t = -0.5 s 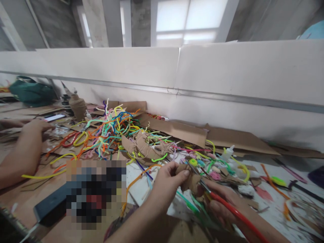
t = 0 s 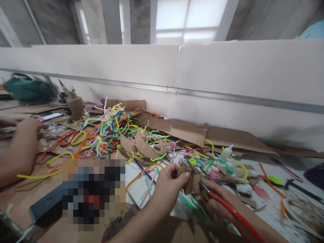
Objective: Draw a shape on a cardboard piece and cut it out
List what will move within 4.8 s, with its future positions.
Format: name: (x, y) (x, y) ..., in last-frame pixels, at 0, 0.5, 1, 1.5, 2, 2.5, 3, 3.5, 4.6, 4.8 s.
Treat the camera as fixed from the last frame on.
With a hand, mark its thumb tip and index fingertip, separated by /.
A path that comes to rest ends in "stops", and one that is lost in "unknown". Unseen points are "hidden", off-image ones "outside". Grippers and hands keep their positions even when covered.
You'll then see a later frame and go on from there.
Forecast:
red and yellow handled scissors: (213, 196) (211, 196) (209, 195) (209, 195) (208, 195) (212, 194) (213, 195) (217, 184) (223, 182) (225, 183)
small cardboard piece: (191, 180) (190, 180) (190, 179) (191, 181) (191, 182) (190, 181) (191, 181) (192, 181) (198, 181) (200, 182)
left hand: (195, 171)/(182, 178) (194, 172)/(182, 178) (194, 170)/(183, 178) (196, 172)/(185, 177) (195, 172)/(188, 176) (196, 172)/(186, 174) (196, 175)/(190, 173) (197, 178)/(191, 175) (207, 190)/(205, 184) (211, 192)/(203, 186)

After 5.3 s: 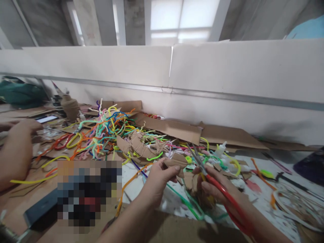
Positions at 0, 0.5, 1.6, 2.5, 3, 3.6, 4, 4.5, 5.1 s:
red and yellow handled scissors: (209, 179) (203, 186) (202, 187) (202, 187) (203, 188) (207, 189) stops
left hand: (182, 167)/(180, 164) (184, 167)/(178, 163) (186, 166)/(183, 164) (186, 167)/(183, 164) (185, 166)/(183, 165) (184, 168)/(183, 168) (182, 173)/(181, 171) (181, 171)/(176, 168) (179, 168)/(175, 168)
right hand: (200, 179)/(195, 174) (194, 189)/(186, 181) (194, 190)/(182, 179) (194, 191)/(184, 180) (196, 192)/(187, 186) (201, 200)/(192, 191) (202, 202)/(193, 195) (202, 201)/(195, 195) (202, 200)/(191, 196)

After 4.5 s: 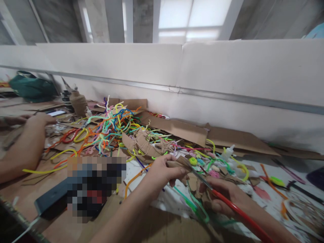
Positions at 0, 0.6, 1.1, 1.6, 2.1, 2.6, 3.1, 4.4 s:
red and yellow handled scissors: (215, 193) (214, 193) (214, 196) (213, 198) stops
small cardboard piece: (181, 164) (181, 162) (181, 165) (182, 168) (183, 169) (186, 172) (185, 172) (188, 175)
left hand: (188, 172)/(183, 168) (186, 168)/(181, 168) (186, 173)/(183, 173) (186, 177)/(185, 179) (187, 178)/(186, 182) (190, 181)/(190, 185) (190, 181)/(190, 186) (192, 185)/(193, 187)
right hand: (209, 203)/(200, 197) (210, 202)/(197, 197) (210, 206)/(201, 201) (208, 209)/(200, 202) (211, 209)/(203, 206) (206, 210)/(202, 204) (210, 211)/(202, 205) (211, 213)/(204, 206)

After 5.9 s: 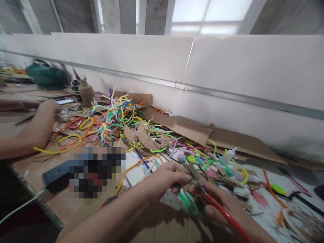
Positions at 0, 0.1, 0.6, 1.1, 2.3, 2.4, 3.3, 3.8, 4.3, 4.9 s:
small cardboard piece: (186, 173) (186, 173) (187, 175) (190, 179) (194, 183) (194, 183) (193, 182) stops
left hand: (194, 181)/(191, 185) (195, 181)/(191, 185) (197, 179)/(196, 186) (192, 173)/(181, 168) (195, 175)/(183, 172) (195, 175)/(183, 172) (194, 174)/(182, 172) (193, 173)/(182, 172) stops
right hand: (205, 209)/(191, 199) (205, 208)/(191, 199) (204, 207)/(192, 199) (207, 207)/(196, 204) (208, 208)/(194, 203) (209, 209)/(195, 204) (205, 202)/(188, 192) (202, 201)/(189, 194) (198, 199)/(186, 187) (199, 198)/(186, 184)

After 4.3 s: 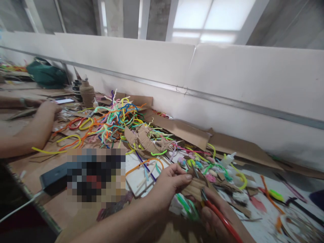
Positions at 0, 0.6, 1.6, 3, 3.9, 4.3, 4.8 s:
red and yellow handled scissors: (208, 203) (207, 202) (211, 202) (213, 202) (212, 202) (210, 193) (198, 216)
small cardboard piece: (194, 186) (194, 186) (193, 185) (189, 181) (188, 180) (186, 177) (188, 180)
left hand: (195, 177)/(184, 177) (195, 176)/(183, 177) (197, 176)/(184, 173) (190, 174)/(184, 166) (191, 177)/(185, 170) (184, 176)/(184, 167) (187, 183)/(190, 164)
right hand: (200, 204)/(187, 191) (201, 203)/(187, 188) (204, 206)/(196, 203) (207, 208)/(200, 206) (204, 208)/(197, 205) (200, 199)/(197, 183) (203, 212)/(194, 203)

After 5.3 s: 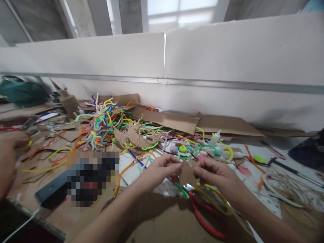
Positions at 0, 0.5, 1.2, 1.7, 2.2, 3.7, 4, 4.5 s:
red and yellow handled scissors: (198, 200) (199, 198) (199, 197) (199, 197) (198, 199) hidden (199, 173) (199, 180)
small cardboard piece: (187, 173) (186, 171) (186, 167) (187, 168) (183, 170) (159, 148) (166, 153) (169, 156)
left hand: (187, 167)/(181, 168) (187, 168)/(183, 168) (185, 163)/(177, 168) (187, 167)/(179, 172) (188, 173)/(187, 168) (170, 151)/(165, 150) (175, 158)/(171, 156) (179, 163)/(174, 157)
right hand: (191, 168)/(197, 177) (191, 166)/(193, 173) (191, 166)/(191, 171) (190, 168)/(195, 176) (189, 168)/(188, 178) unknown

